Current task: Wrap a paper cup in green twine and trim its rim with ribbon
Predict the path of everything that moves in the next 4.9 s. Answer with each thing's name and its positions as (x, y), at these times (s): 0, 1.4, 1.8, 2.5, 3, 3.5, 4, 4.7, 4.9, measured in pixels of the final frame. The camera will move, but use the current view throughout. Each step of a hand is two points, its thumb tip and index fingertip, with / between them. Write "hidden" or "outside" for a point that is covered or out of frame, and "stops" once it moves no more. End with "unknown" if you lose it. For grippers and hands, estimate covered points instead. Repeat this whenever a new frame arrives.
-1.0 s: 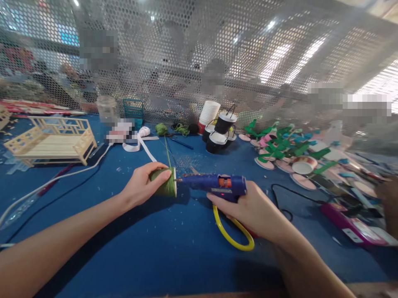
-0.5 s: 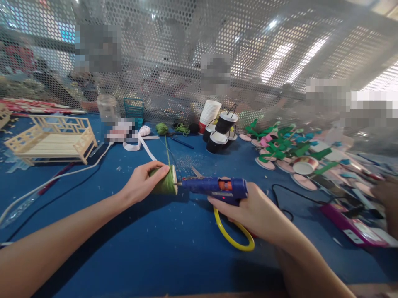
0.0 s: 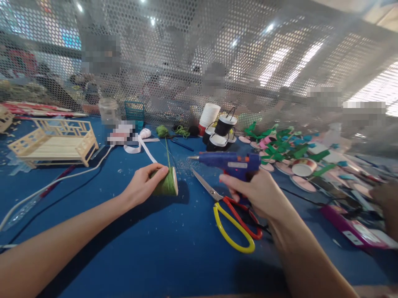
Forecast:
paper cup wrapped in green twine: (166, 182) (169, 188) (171, 189) (166, 182) stops
blue hot glue gun: (231, 163) hidden hidden (218, 172) stops
left hand: (168, 167)/(168, 176) (172, 177)/(173, 178) (174, 178)/(175, 178) (166, 162)/(171, 172) (167, 163)/(169, 174) (167, 166)/(169, 178) stops
right hand: (218, 175)/(226, 181) (178, 156)/(178, 158) (173, 156)/(176, 159) (184, 179)/(178, 184) (181, 182)/(177, 183) (180, 184)/(179, 185) (178, 185)/(179, 187) stops

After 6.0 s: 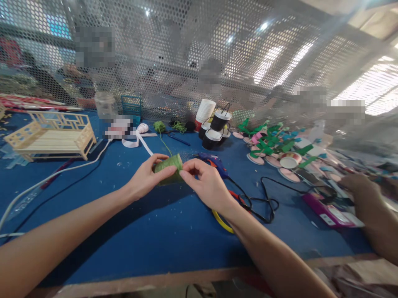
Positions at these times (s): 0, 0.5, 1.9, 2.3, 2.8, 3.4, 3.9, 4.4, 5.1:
paper cup wrapped in green twine: (168, 169) (169, 168) (169, 168) (169, 168) (174, 170) (177, 175) (179, 174) (180, 180) (180, 179)
left hand: (177, 166)/(171, 160) (180, 179)/(171, 162) (179, 179)/(170, 162) (180, 176)/(169, 162) (177, 182)/(176, 159) (175, 183)/(178, 166) (179, 182)/(180, 161) (182, 189)/(183, 169) (183, 189)/(182, 168)
right hand: (182, 171)/(184, 174) (180, 173)/(182, 173) (180, 167)/(182, 172) (182, 170)/(183, 173) (192, 155)/(185, 170) (193, 153)/(194, 169) (194, 153)/(186, 165) (189, 162)/(192, 166) (189, 159)/(192, 162)

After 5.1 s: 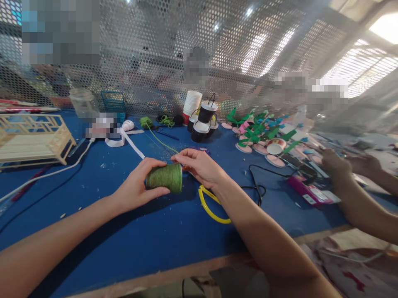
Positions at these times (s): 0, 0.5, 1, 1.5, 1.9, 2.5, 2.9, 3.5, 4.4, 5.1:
paper cup wrapped in green twine: (165, 178) (165, 177) (164, 176) (154, 164) (151, 166) (156, 174) (157, 170) (157, 171) (154, 170) (156, 173)
left hand: (168, 188)/(167, 166) (168, 188)/(167, 166) (167, 186)/(165, 164) (159, 172)/(151, 157) (160, 174)/(153, 157) (162, 168)/(159, 163) (156, 158)/(160, 165) (165, 176)/(158, 162) (161, 181)/(156, 150) (161, 184)/(159, 163)
right hand: (173, 157)/(177, 159) (174, 156)/(178, 158) (173, 156)/(177, 159) (164, 161)/(168, 168) (162, 168)/(170, 173) (166, 163)/(170, 154) (182, 147)/(182, 162) (165, 162)/(168, 169) (161, 173)/(163, 172) (165, 166)/(164, 174)

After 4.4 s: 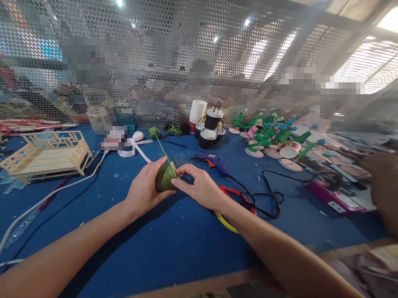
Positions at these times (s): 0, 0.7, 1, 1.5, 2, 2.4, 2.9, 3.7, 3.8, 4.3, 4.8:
blue hot glue gun: (211, 160) (211, 160) (211, 160) (211, 160) (213, 157) (214, 152) (212, 164) (209, 168) stops
left hand: (173, 188)/(167, 158) (173, 191)/(170, 171) (174, 192)/(176, 169) (173, 189)/(170, 168) (173, 186)/(172, 168) stops
right hand: (173, 181)/(175, 179) (176, 173)/(176, 181) (174, 176)/(176, 181) (213, 157)/(214, 159) (217, 164)/(217, 162) (205, 167)/(207, 166) (207, 182)/(215, 187) (208, 184)/(223, 189) (208, 186)/(224, 190) (209, 184)/(226, 189) (209, 184)/(228, 190)

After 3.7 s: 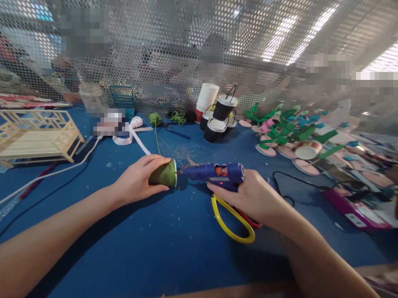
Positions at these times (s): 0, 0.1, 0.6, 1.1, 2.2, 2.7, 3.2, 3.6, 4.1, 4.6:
blue hot glue gun: (218, 174) (217, 175) (220, 174) (219, 174) (216, 163) (216, 164) (217, 171) (218, 173) (216, 163) (219, 144)
right hand: (211, 185)/(228, 193) (210, 187)/(230, 195) (211, 186)/(232, 194) (212, 186)/(234, 195) (206, 173)/(214, 182) (207, 176)/(214, 183) (210, 184)/(227, 192) (212, 186)/(231, 194) (207, 174)/(216, 181) (211, 155)/(214, 154)

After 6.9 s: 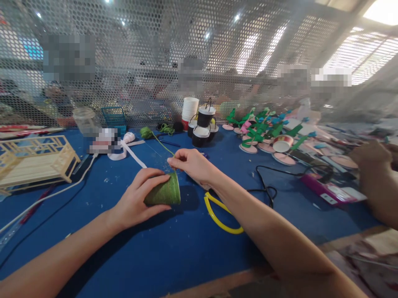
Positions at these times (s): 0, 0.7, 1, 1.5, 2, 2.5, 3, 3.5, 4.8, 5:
paper cup wrapped in green twine: (164, 190) (163, 189) (161, 186) (159, 181) (161, 183) (162, 188) (165, 189) (165, 190) stops
left hand: (169, 204)/(171, 177) (168, 201)/(171, 179) (166, 196)/(167, 177) (166, 195)/(161, 168) (169, 196)/(163, 172) (168, 184)/(165, 178) (170, 200)/(167, 176) (171, 201)/(168, 177) (174, 191)/(165, 182) (175, 191)/(166, 183)
right hand: (166, 159)/(174, 166) (162, 164)/(172, 170) (175, 147)/(179, 169) (173, 191)/(180, 194) (172, 195)/(173, 186) (178, 173)/(182, 182) (178, 169)/(178, 180) (175, 180)/(174, 180) (167, 181)/(170, 179) (165, 181)/(169, 181)

